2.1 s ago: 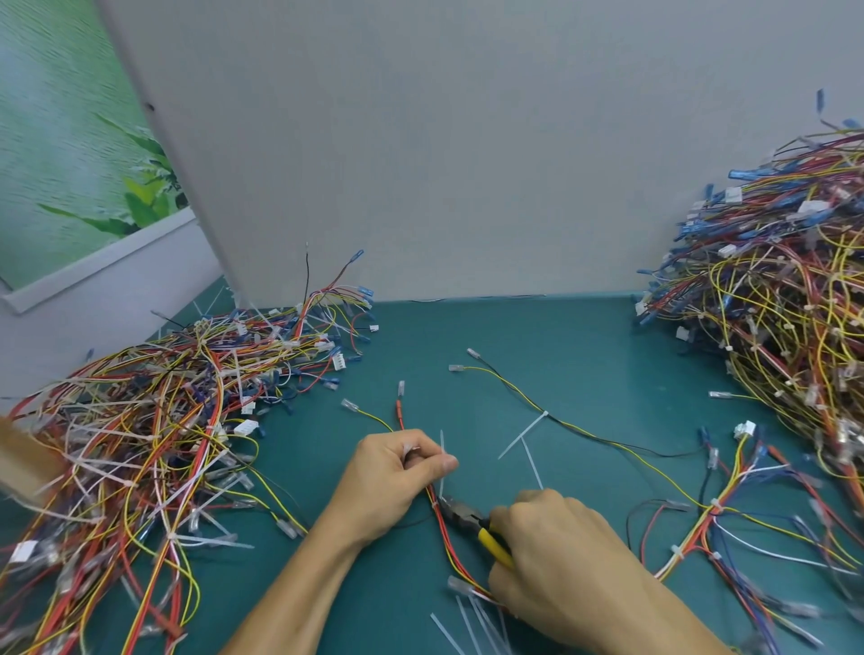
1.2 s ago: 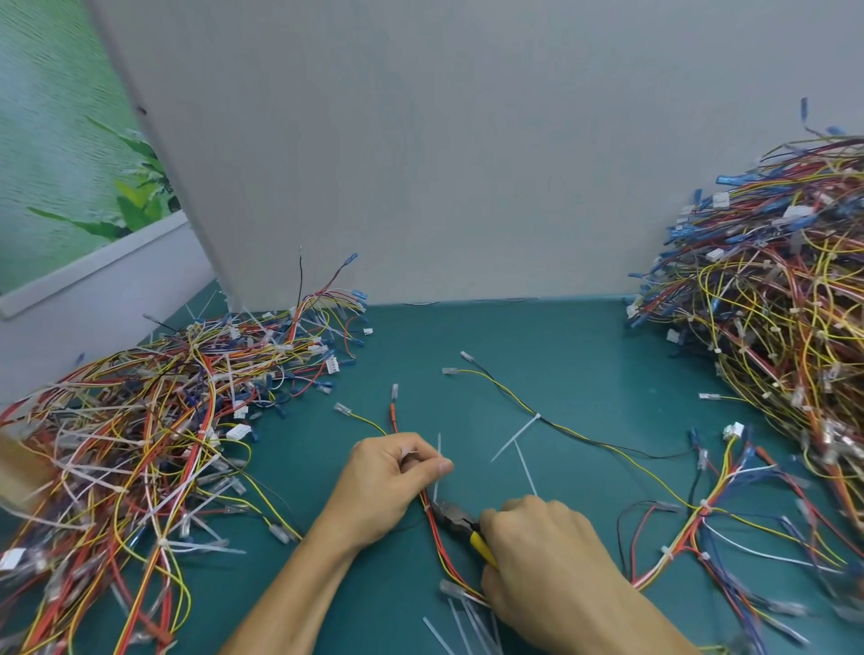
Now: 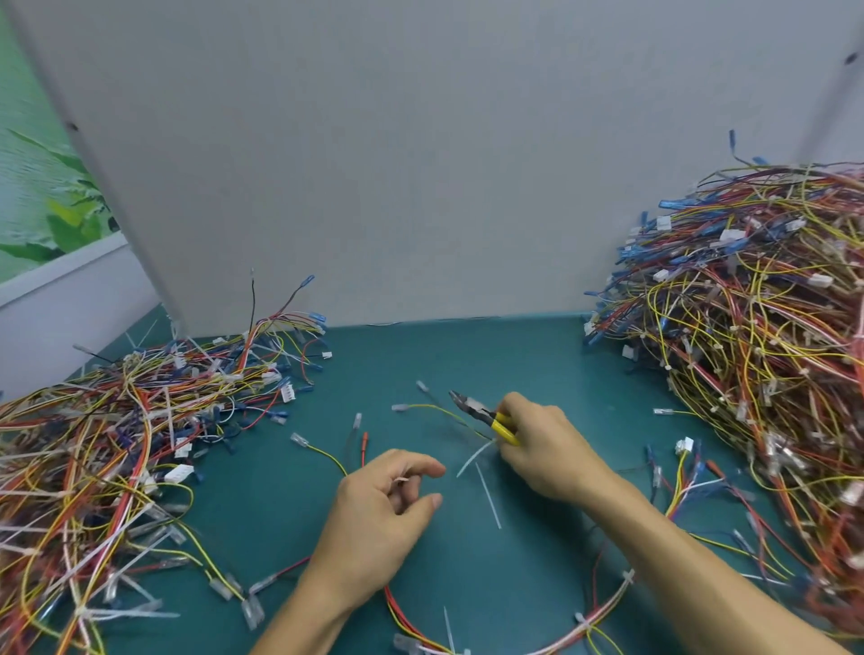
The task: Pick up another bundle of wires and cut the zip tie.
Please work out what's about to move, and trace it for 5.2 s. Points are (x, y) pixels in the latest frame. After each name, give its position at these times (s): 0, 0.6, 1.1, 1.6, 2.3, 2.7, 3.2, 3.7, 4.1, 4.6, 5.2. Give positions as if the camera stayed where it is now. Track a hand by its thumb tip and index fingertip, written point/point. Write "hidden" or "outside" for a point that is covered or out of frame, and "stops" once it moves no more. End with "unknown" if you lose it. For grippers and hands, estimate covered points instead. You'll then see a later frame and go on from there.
yellow-handled wire cutters: (494, 421) (477, 492) (533, 505) (524, 536) (518, 539) (519, 548) (517, 544) (511, 544) (504, 534) (537, 457) (529, 472)
multicolored wire bundle: (540, 648) outside outside outside outside outside outside outside outside outside (529, 651)
white zip tie offcuts: (445, 637) (445, 637) (445, 637) (445, 637) (445, 637) (445, 637) (445, 637) (445, 637) (445, 637) (445, 637) outside
left hand: (435, 495)/(445, 477) (472, 536)/(473, 505) (461, 513)/(460, 508) (454, 512)/(453, 519) (456, 512)/(454, 523) (457, 517)/(456, 525) (457, 514)/(455, 529) (455, 511)/(450, 526) (424, 472)/(429, 491) (461, 549)/(440, 576) outside/(474, 634)
right hand: (505, 435)/(500, 429) (482, 516)/(487, 508) (541, 513)/(525, 486) (549, 523)/(537, 522) (542, 522)/(529, 520) (541, 543)/(532, 541) (543, 535)/(531, 534) (542, 531)/(527, 533) (522, 534)/(516, 522) (544, 475)/(541, 464) (541, 487)/(535, 474)

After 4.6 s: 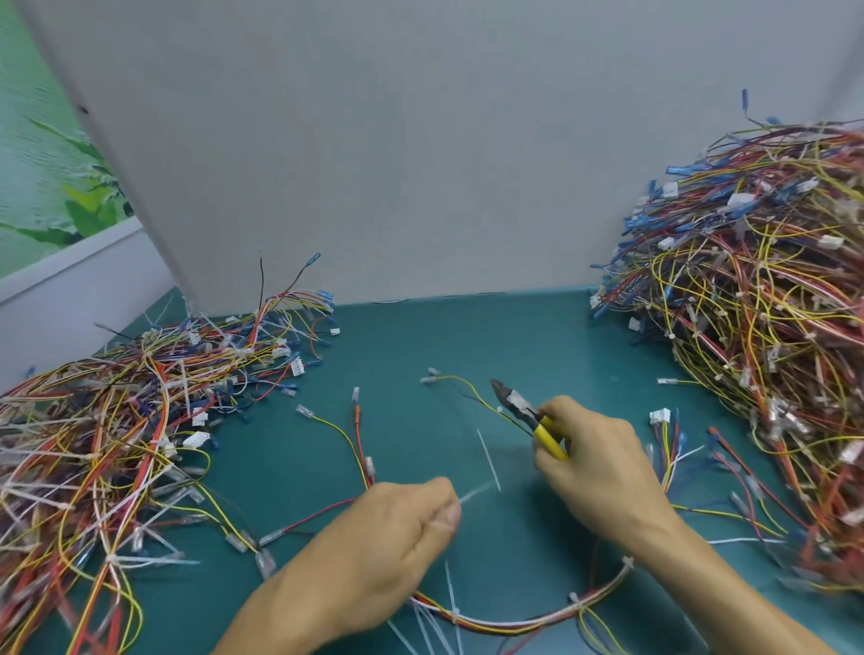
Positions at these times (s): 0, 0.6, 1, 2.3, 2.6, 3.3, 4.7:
yellow-handled wire cutters: (536, 423) (528, 436) (570, 423) (690, 416) (713, 360) (669, 337) (652, 337)
multicolored wire bundle: (520, 627) (525, 600) (522, 575) (514, 510) (495, 437) (486, 425) (475, 426)
white zip tie offcuts: (432, 628) (473, 647) (442, 639) stops
left hand: (458, 503)/(439, 528) (467, 631)/(472, 583) (453, 519)/(438, 527) (377, 404)/(377, 390) (353, 361)/(351, 340) (369, 349)/(367, 331) (329, 310)/(355, 298)
right hand: (543, 439)/(540, 429) (540, 451)/(534, 438) (567, 426)/(585, 425) (661, 410)/(679, 436) (661, 336)/(668, 352) (619, 322)/(625, 319) (594, 338)/(614, 323)

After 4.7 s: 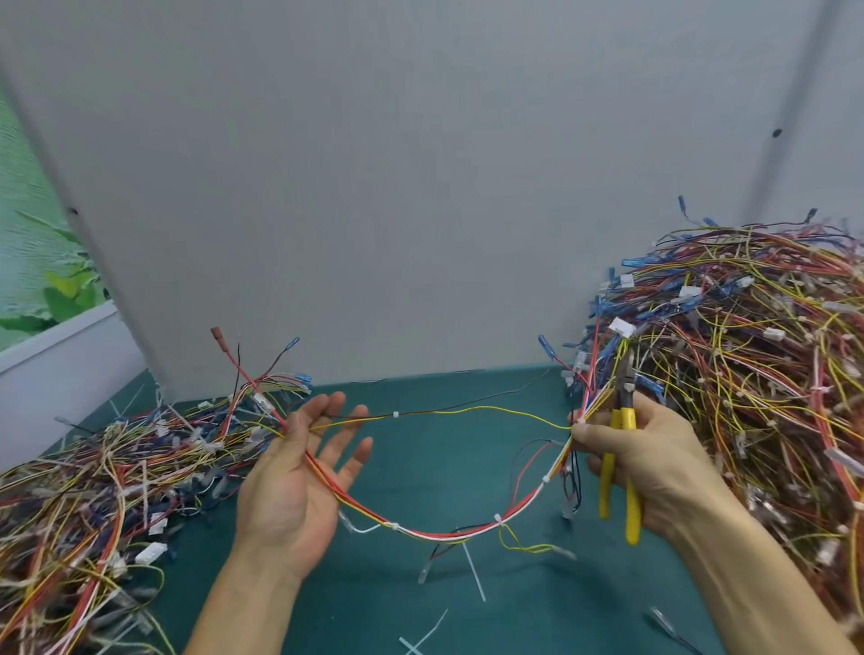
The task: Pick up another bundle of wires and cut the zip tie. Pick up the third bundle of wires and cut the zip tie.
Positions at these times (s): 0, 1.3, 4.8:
yellow-handled wire cutters: (624, 429) (650, 424) hidden
multicolored wire bundle: (452, 536) (461, 497) hidden
left hand: (303, 409)/(330, 396) (351, 466)/(345, 488) unknown
right hand: (568, 430)/(586, 415) (597, 387)/(630, 394) unknown

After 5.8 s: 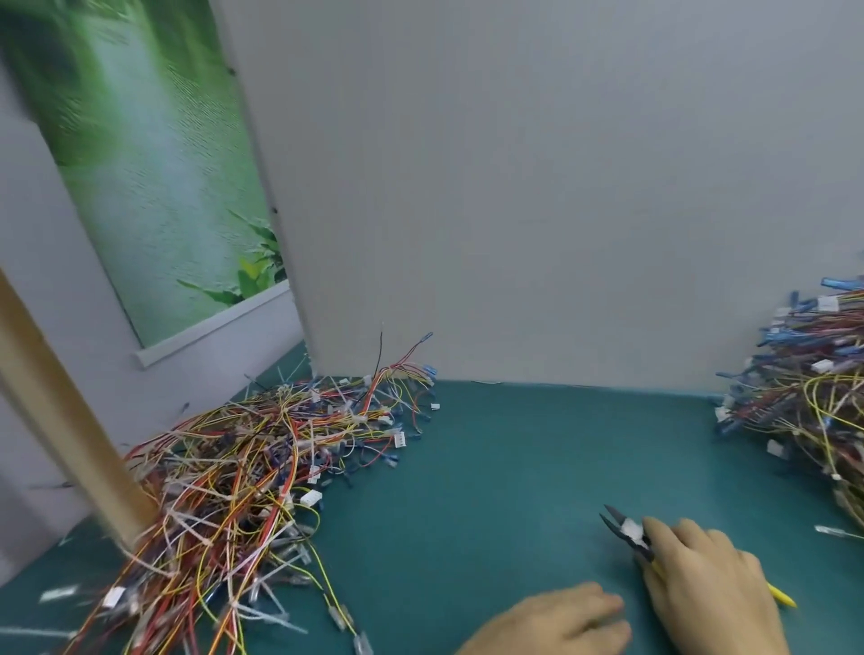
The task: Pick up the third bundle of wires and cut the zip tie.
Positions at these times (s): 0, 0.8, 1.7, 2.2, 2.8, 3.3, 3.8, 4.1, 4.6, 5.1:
yellow-handled wire cutters: (651, 546) (632, 535) (638, 537) (664, 499) (676, 489) (753, 480) (738, 481) (746, 475) (735, 480) (723, 481)
multicolored wire bundle: hidden (261, 445) (343, 427) (472, 412) (479, 525) (557, 517) (547, 519) stops
left hand: (604, 622)/(646, 613) (308, 410)/(280, 399) (351, 414)/(364, 406) (485, 397)/(493, 385) (584, 473)/(601, 467) (523, 423)/(531, 399) (462, 445)/(458, 429) (464, 407)/(481, 398) (477, 406)/(469, 399) (541, 464)/(572, 447)
right hand: (664, 625)/(660, 574) (649, 577)/(652, 597) (662, 582)/(661, 585) (648, 496)/(650, 517) (614, 455)/(612, 468) (696, 438)/(684, 445) (680, 441)/(677, 446) (692, 442)/(684, 449) (677, 443)/(675, 448) (668, 445)/(667, 453)

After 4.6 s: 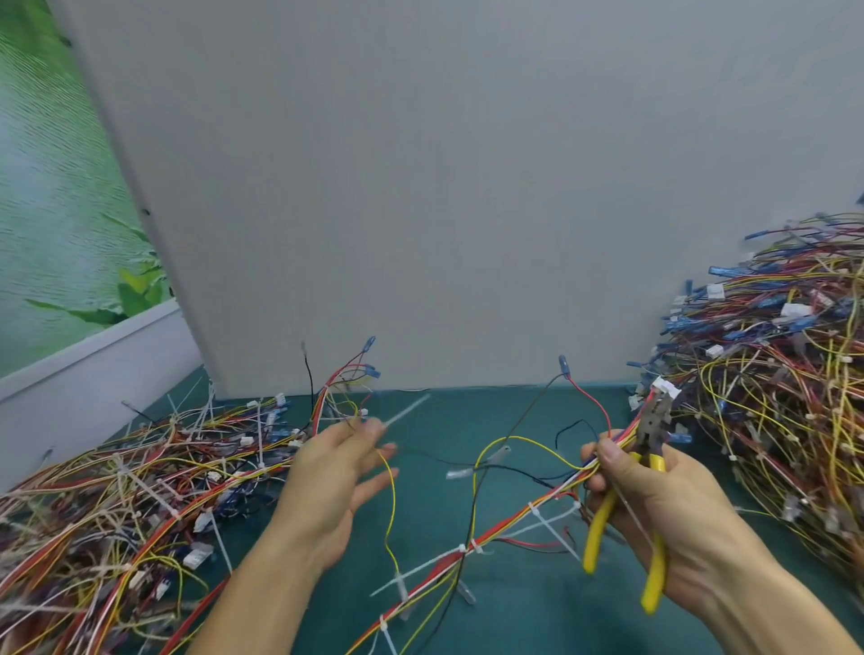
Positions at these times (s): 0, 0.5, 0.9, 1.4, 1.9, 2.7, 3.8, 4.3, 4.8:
yellow-handled wire cutters: (643, 478) (631, 481) (632, 481) (630, 481) (599, 488) (599, 495) (695, 497) (685, 495) (673, 493)
multicolored wire bundle: (466, 550) (462, 553) (456, 555) (453, 552) (435, 547) (429, 564) (459, 546) (452, 541) (472, 562)
left hand: (385, 424)/(379, 416) (454, 483)/(484, 461) (439, 493)/(470, 461) (459, 486)/(472, 460) (439, 483)/(457, 488) (383, 498)/(394, 465) (325, 462)/(312, 441) (332, 642)/(354, 612) (341, 483)/(370, 478)
right hand: (588, 444)/(586, 450) (579, 447)/(578, 457) (578, 447)/(580, 460) (575, 449)/(576, 456) (551, 475)/(544, 465) (549, 474)/(547, 468) (668, 438)/(661, 443) (656, 443)/(649, 443) (622, 464)/(625, 464)

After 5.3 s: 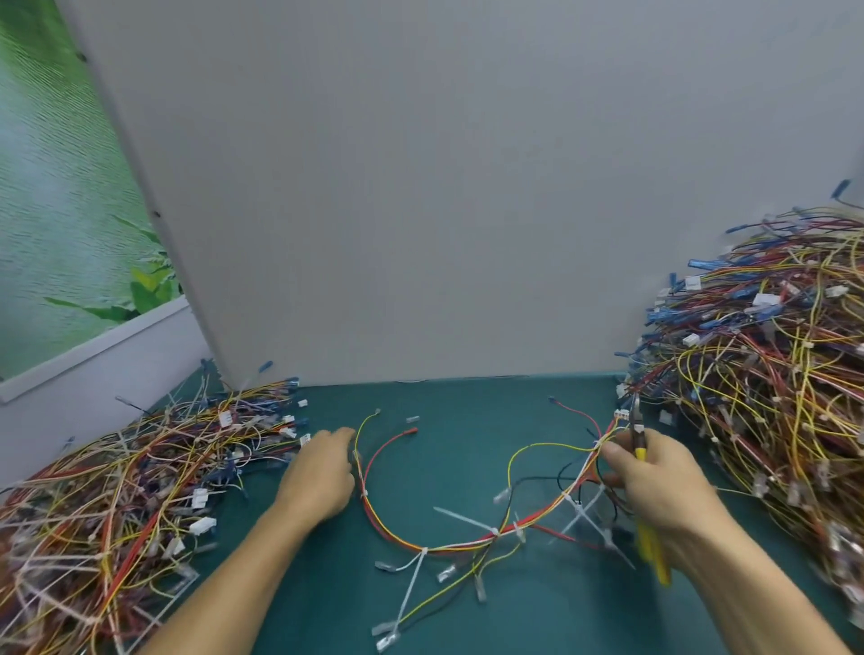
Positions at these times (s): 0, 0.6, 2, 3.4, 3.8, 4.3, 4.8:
yellow-handled wire cutters: (641, 462) (551, 492) (583, 499) (532, 417) (494, 479) (647, 488) (614, 568)
multicolored wire bundle: (466, 546) (456, 541) (467, 621) (460, 603) (467, 616) (485, 616) (500, 615)
left hand: (343, 460)/(354, 435) (375, 502)/(352, 486) (373, 542)/(383, 481) (414, 597)/(410, 562) (414, 593)/(412, 557) (478, 576)/(479, 552) (492, 601)/(535, 598)
right hand: (602, 443)/(605, 456) (548, 498)/(552, 495) (573, 509)/(593, 518) (511, 427)/(516, 435) (502, 491)/(506, 485) (626, 514)/(637, 513) (612, 595)/(621, 592)

